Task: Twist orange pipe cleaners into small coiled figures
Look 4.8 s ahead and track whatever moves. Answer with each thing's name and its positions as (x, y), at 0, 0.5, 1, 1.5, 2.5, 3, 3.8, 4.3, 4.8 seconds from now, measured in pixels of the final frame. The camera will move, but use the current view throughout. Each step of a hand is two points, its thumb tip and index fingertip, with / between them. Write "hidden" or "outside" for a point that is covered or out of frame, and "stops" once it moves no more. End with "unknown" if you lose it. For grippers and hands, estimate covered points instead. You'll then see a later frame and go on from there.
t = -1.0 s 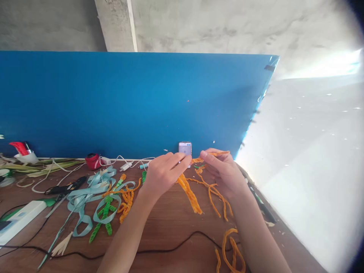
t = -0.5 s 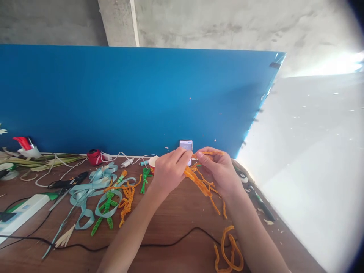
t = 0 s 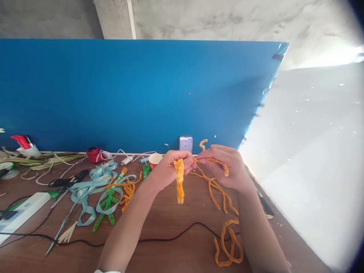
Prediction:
orange pipe cleaner figure with coiled end: (180, 176) (185, 176) (187, 174) (182, 170) (184, 194) stops
long twisted orange pipe cleaner: (205, 159) (204, 153) (198, 153) (199, 147) (193, 150) (195, 153) (213, 171) (218, 177) (206, 171)
left hand: (198, 158)/(194, 170) (197, 158)/(196, 160) (190, 159)/(194, 153) (178, 169)/(183, 166) (184, 147)/(184, 155) (183, 152)/(182, 155) (190, 173)/(186, 177) (192, 172)/(189, 175) (197, 170)/(198, 170)
right hand: (202, 159)/(198, 162) (203, 153)/(202, 153) (200, 153)/(195, 149) (200, 150)/(196, 151) (193, 149)/(193, 158) (190, 137)/(193, 138) (190, 145)/(188, 143) (189, 144)/(188, 144) (187, 138)/(188, 132)

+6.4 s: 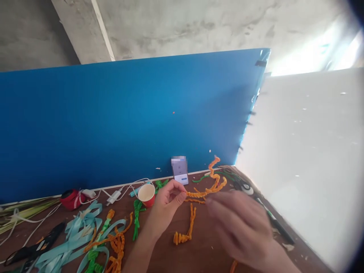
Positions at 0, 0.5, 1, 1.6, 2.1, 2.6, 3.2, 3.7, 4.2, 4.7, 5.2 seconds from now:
long twisted orange pipe cleaner: (209, 190) (214, 194) (196, 216) (203, 213) (205, 195) (193, 218) (213, 215) (220, 231) (194, 208) (174, 234) (176, 243)
left hand: (188, 192)/(184, 195) (196, 200)/(194, 204) (186, 215)/(194, 222) (207, 217)/(211, 216) (204, 194)/(209, 207) (196, 217)/(201, 225) (212, 219)/(218, 227) (209, 221)/(211, 234) (199, 213)/(195, 213) (177, 228)/(181, 234) (186, 236)/(173, 233)
right hand: (215, 213)/(202, 209) (208, 207)/(200, 210) (207, 219)/(202, 228) (212, 210)/(210, 220) (209, 204)/(206, 203) (203, 225)/(196, 228) (221, 218)/(211, 224) (232, 243)/(223, 239) (209, 215)/(197, 215) (177, 244)/(178, 244) (182, 241)/(183, 240)

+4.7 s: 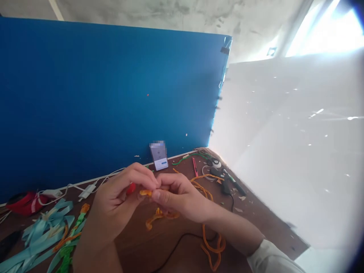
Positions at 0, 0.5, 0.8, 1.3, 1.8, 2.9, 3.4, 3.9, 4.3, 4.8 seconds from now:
long twisted orange pipe cleaner: (148, 193) (152, 204) (153, 188) (163, 175) (167, 172) (165, 163) (165, 163) (164, 159) (167, 160) (168, 165)
left hand: (151, 189)/(154, 191) (161, 197)/(150, 199) (159, 191)/(153, 191) (167, 177)/(169, 179) (163, 169)/(168, 172) (164, 161)/(167, 166) (161, 158)/(164, 166) (163, 159)/(163, 175) (165, 161)/(169, 168) (168, 163)/(170, 167)
right hand: (150, 198)/(153, 201) (157, 200)/(159, 201) (160, 189)/(161, 192) (169, 173)/(171, 180) (169, 166)/(174, 179) (168, 169)/(166, 171) (173, 166)/(169, 167) (171, 167)/(167, 169) (173, 165)/(171, 170) (171, 164)/(175, 175)

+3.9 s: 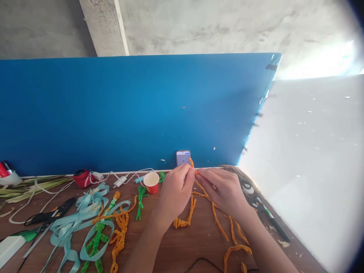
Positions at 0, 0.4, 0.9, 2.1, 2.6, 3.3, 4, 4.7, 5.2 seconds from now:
long twisted orange pipe cleaner: (194, 168) (197, 170) (198, 174) (196, 185) (197, 181) (193, 184) (196, 173) (196, 176) (195, 173)
left hand: (194, 168)/(191, 184) (196, 170)/(197, 178) (199, 172)/(200, 177) (202, 188)/(196, 190) (202, 186)/(198, 185) (195, 177)/(193, 192) (194, 176)/(196, 176) (196, 175)/(195, 185) (190, 169)/(198, 174)
right hand: (200, 178)/(195, 178) (202, 176)/(199, 180) (202, 174)/(204, 186) (197, 193)/(196, 197) (200, 188)/(199, 197) (195, 189)/(195, 197) (200, 180)/(204, 188) (200, 179)/(198, 187) (199, 179)/(195, 180)

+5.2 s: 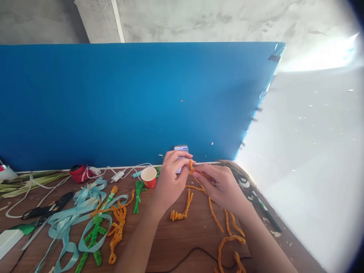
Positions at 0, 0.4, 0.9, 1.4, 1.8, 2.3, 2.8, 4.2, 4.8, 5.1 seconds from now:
long twisted orange pipe cleaner: (192, 168) (195, 161) (193, 166) (192, 167) (192, 164) (192, 164) (194, 165) (189, 175) (193, 163) (191, 166)
left hand: (186, 164)/(195, 169) (194, 166)/(197, 166) (195, 167)/(195, 168) (195, 168)/(196, 183) (183, 156)/(182, 158) (193, 166)/(194, 169) (195, 167)/(196, 167) (188, 166)/(191, 178) (192, 164)/(200, 172) (190, 167)/(194, 175)
right hand: (195, 173)/(191, 175) (197, 166)/(198, 173) (195, 170)/(195, 176) (196, 166)/(201, 182) (193, 169)/(194, 179) (192, 171)/(192, 176) (200, 167)/(201, 170) (193, 169)/(194, 175) (197, 169)/(196, 171) (195, 171)/(193, 174)

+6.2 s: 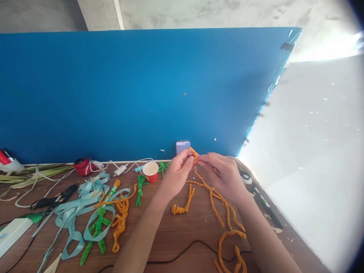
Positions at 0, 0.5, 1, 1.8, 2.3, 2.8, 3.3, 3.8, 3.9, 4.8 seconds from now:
long twisted orange pipe cleaner: (196, 157) (198, 160) (196, 159) (194, 157) (196, 161) (194, 165) (196, 153) (195, 155) (191, 158) (194, 154)
right hand: (202, 163)/(196, 164) (206, 159)/(203, 163) (205, 160)/(202, 161) (202, 162)/(197, 163) (203, 158)/(201, 163) (201, 158)/(199, 157) stops

